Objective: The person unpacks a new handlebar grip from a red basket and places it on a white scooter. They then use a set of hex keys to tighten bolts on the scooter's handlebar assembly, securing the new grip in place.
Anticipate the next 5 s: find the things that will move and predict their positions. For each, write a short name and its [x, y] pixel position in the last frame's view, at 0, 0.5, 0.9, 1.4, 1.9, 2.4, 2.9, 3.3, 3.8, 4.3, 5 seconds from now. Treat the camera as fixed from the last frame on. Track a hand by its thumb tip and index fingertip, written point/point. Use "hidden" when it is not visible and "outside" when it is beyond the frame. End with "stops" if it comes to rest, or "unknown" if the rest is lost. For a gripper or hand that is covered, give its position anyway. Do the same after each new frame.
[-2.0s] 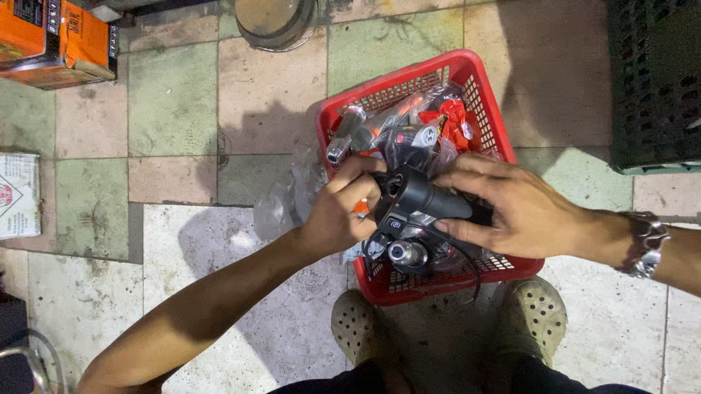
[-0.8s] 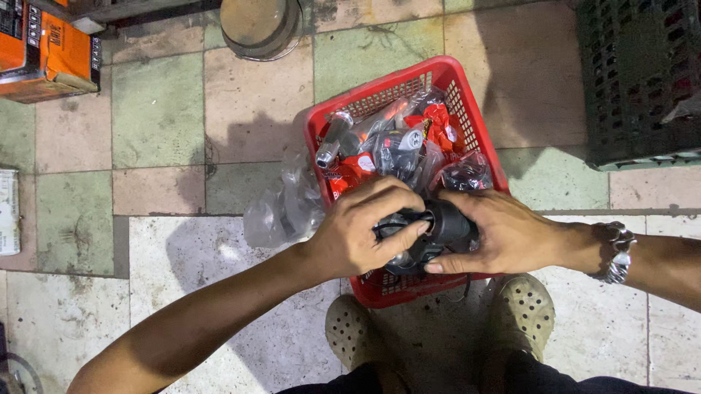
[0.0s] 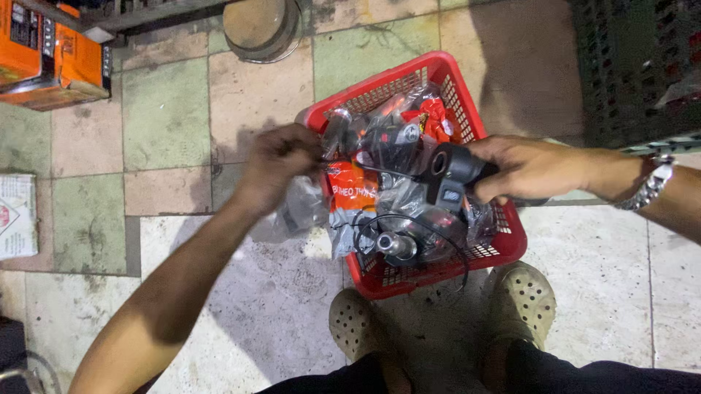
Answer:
black throttle grip with cable: [460, 170] [557, 150] [632, 118] [558, 188] [567, 213] [567, 213] [567, 213] [567, 213] [567, 213] hidden hidden
orange and grey grip packet: [480, 219] [480, 219] [480, 219] [480, 219] [480, 219] [501, 168] [542, 178] [537, 172] stops
black grip with chrome end: [396, 246] [396, 246] [396, 246] [396, 246] [394, 254] [388, 254] [388, 254] [373, 275] [354, 300] [311, 251] [273, 205]
clear bag with black grips: [407, 202] [407, 202] [407, 202] [407, 202] [407, 202] [407, 202] [442, 208] [507, 220] [523, 241] [324, 304] [311, 257]
orange and grey grip packet: [353, 199] [353, 199] [353, 199] [353, 199] [353, 199] [353, 199] [353, 199] [353, 199] [353, 199] [353, 199] [296, 191]
left hand: [308, 158]/[312, 153] [292, 163]/[302, 156] [257, 137]/[260, 131] [450, 193]/[477, 152] [375, 278]/[384, 252] [415, 227]/[411, 188] [426, 237]/[415, 211] [434, 289]/[454, 235] [326, 321]/[352, 289] [306, 281]/[310, 250] [356, 218]/[331, 203]
right hand: [476, 202]/[458, 188] [542, 143]/[543, 158] [632, 84]/[612, 107] [551, 182]/[562, 209] [471, 204]/[470, 162] [532, 180]/[534, 139] [558, 168]/[553, 143] [509, 246]/[506, 224] [542, 260]/[534, 238] [340, 317]/[350, 271] [347, 331]/[337, 314]

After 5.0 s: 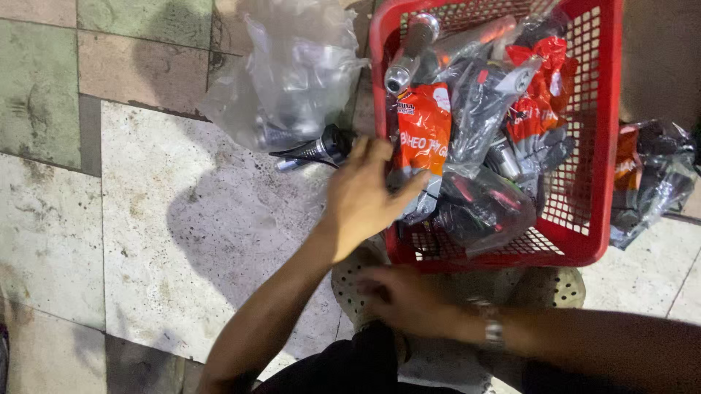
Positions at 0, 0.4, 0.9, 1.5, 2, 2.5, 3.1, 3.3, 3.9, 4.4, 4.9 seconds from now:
clear bag with black grips: [373, 226] [376, 180] stops
orange and grey grip packet: [421, 148] [455, 195] [473, 219] [436, 243] [438, 237] [321, 199] [331, 180] stops
silver ribbed throttle grip: hidden hidden [443, 159] [443, 159] [443, 159] [431, 169] [561, 208] [563, 216] [544, 176] [589, 157] [609, 170]
clear grip bag with round logo: [485, 109] [485, 109] [485, 109] [485, 109] [485, 109] [485, 109] [485, 109] [485, 109] [490, 110] [578, 214] [588, 233]
left hand: [417, 179]/[386, 151] [491, 313]/[507, 284] [439, 248]/[429, 220] [424, 251]/[422, 229] [412, 250]/[411, 224] [308, 203]/[287, 180] [363, 200]/[362, 184] [392, 203]/[391, 186] [474, 158]/[447, 117] [519, 273]/[519, 230] [441, 163]/[438, 117]
right hand: [367, 304]/[357, 281] [491, 196]/[454, 208] [469, 251]/[457, 243] [468, 258]/[443, 232] [430, 272]/[421, 249] [404, 198]/[429, 149] [566, 203]/[557, 193] [575, 204]/[561, 201] [522, 171]/[555, 115] [553, 246]/[528, 194] [598, 262]/[547, 227]

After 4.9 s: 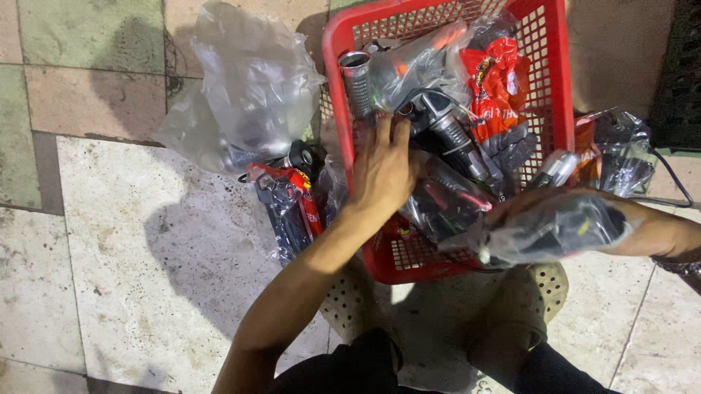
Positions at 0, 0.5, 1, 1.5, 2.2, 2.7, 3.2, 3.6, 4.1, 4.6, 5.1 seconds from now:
clear grip bag with round logo: [553, 228] [508, 195] [499, 205] [498, 208] [501, 205] [562, 229] [518, 217] [427, 248] [297, 178] [308, 185] [308, 185]
clear bag with orange-trimmed grips: [416, 63] [416, 63] [416, 63] [416, 63] [439, 53] [448, 134] [428, 243] [290, 261] [278, 225] [365, 245] [365, 245]
clear bag with red and black grips: [444, 202] [444, 202] [444, 202] [444, 202] [444, 202] [444, 202] [444, 202] [444, 202] [444, 202] [444, 202] [469, 242]
red plastic basket: [453, 134] [453, 134] [453, 134] [453, 134] [453, 134] [447, 172] stops
left hand: [408, 170]/[400, 125] [477, 188]/[475, 148] [482, 200]/[480, 167] [482, 207]/[478, 169] [456, 91]/[426, 43] [430, 157]/[440, 131] [437, 263]/[441, 244] [278, 250]/[257, 228] [319, 227]/[283, 200] [425, 233]/[433, 215] [444, 254]/[463, 221]
right hand: [565, 256]/[515, 225] [510, 214]/[499, 194] [498, 230]/[489, 200] [497, 236]/[490, 199] [506, 228]/[491, 199] [556, 254]/[555, 239] [555, 231]/[520, 221] [449, 275]/[430, 252] [352, 272]/[330, 229] [598, 239]/[630, 223] [539, 239]/[544, 215]

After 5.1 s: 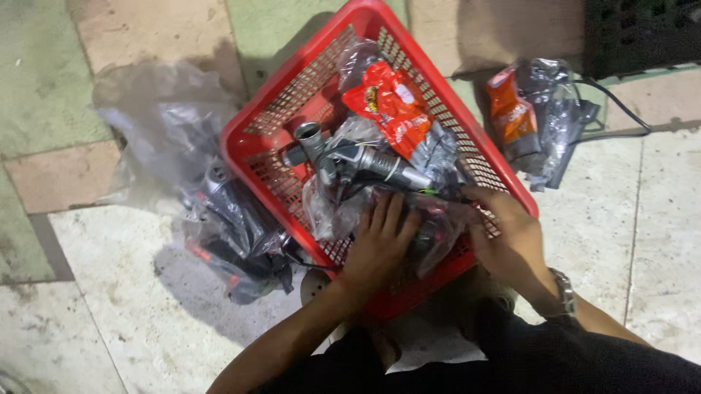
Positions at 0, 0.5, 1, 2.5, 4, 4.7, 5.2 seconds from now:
clear bag with red and black grips: [422, 228] [228, 151] [191, 232] stops
orange and grey grip packet: hidden [410, 228] [393, 237] [582, 171] [513, 226] [607, 218] [582, 209]
clear bag with dark grey grips: hidden hidden hidden [389, 198] [415, 248] [524, 229] [510, 224]
crumpled red and grey grip packet: [394, 112] [394, 112] [394, 112] [394, 112] [394, 112] [380, 132] [277, 191]
left hand: [400, 245]/[410, 209] [217, 185]/[198, 166] [193, 246]/[150, 231] [346, 203]/[355, 185] [398, 210]/[405, 209] [410, 157]/[422, 135] [279, 182]/[283, 163]
right hand: [477, 214]/[475, 189] [456, 223]/[457, 188] [423, 241]/[397, 209] [593, 192]/[565, 171] [528, 238]/[494, 226] [607, 243]/[578, 219] [585, 227]/[562, 208]

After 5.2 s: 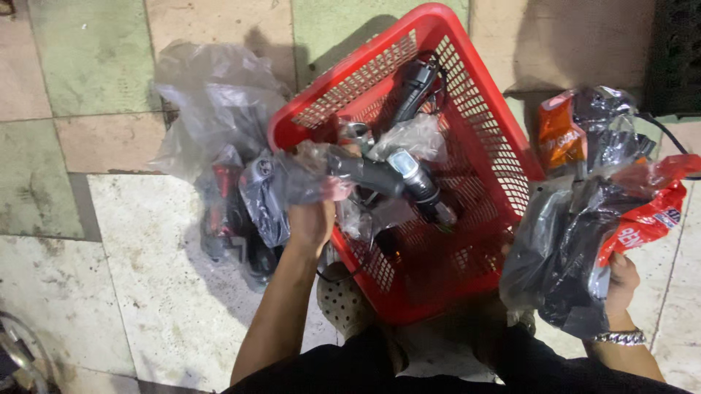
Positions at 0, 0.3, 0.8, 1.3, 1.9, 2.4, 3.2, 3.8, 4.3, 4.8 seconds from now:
orange and grey grip packet: [616, 241] [612, 239] [459, 194] [467, 170] [467, 170] [467, 170] [467, 170] [467, 170] hidden hidden
crumpled red and grey grip packet: [312, 181] [302, 166] [334, 174] [392, 170] [409, 111] [409, 111] [409, 111] hidden hidden hidden
plain black rubber grip: [367, 174] [363, 169] [389, 202] [468, 244] [548, 239] [490, 235] hidden hidden hidden hidden
left hand: [316, 173]/[321, 155] [322, 170]/[329, 154] [337, 183]/[340, 174] [381, 180]/[377, 180] [490, 224]/[485, 199] [480, 220]/[479, 200] unknown
right hand: [618, 259]/[595, 237] [615, 259]/[592, 236] [494, 233]/[508, 201] [486, 265]/[471, 241] [568, 264]/[526, 238] [604, 212]/[626, 206] outside unknown

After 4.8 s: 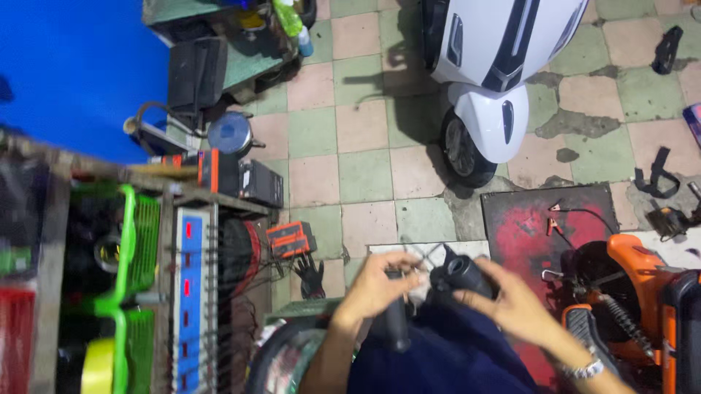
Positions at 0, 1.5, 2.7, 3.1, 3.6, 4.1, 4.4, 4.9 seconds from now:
black throttle grip with cable: [466, 279] outside outside outside outside outside stops
plain black rubber grip: [395, 317] outside outside outside outside outside stops
left hand: [423, 276]/[421, 263] outside outside outside outside outside outside outside
right hand: [458, 296]/[459, 276] outside outside outside outside outside outside outside

